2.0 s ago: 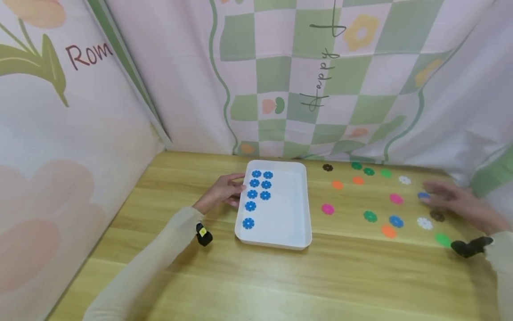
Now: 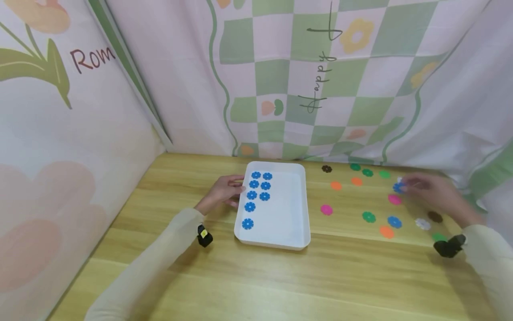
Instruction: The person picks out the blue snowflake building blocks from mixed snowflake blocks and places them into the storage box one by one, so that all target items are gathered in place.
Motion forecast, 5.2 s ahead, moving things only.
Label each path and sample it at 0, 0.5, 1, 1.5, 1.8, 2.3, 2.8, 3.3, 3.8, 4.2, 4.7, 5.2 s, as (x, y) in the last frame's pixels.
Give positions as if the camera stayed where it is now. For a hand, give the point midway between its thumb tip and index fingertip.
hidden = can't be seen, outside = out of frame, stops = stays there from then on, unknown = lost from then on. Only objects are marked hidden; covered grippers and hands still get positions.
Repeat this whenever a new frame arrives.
blue snowflake block: (399, 187) (354, 183) (312, 185) (275, 202) (268, 205) (263, 208) stops
right hand: (412, 185) (365, 181) (326, 183) (288, 199) (282, 202) (278, 206) (279, 205) (295, 194) (325, 186) (355, 189) (386, 197) (404, 208)

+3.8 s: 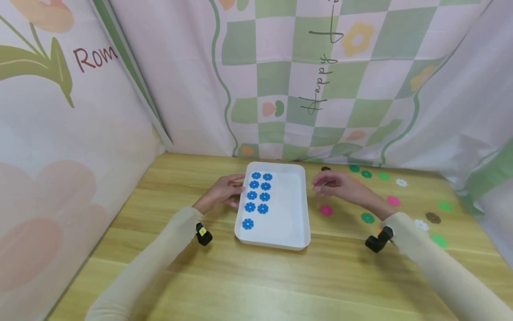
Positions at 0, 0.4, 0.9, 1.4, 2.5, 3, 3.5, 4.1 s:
blue snowflake block: (393, 223) (393, 223) (393, 223) (393, 223) (392, 220) (392, 220) (363, 208) (313, 200)
right hand: (325, 187) (354, 190) (386, 198) (403, 209) (403, 220) (406, 217) (377, 205) (327, 197)

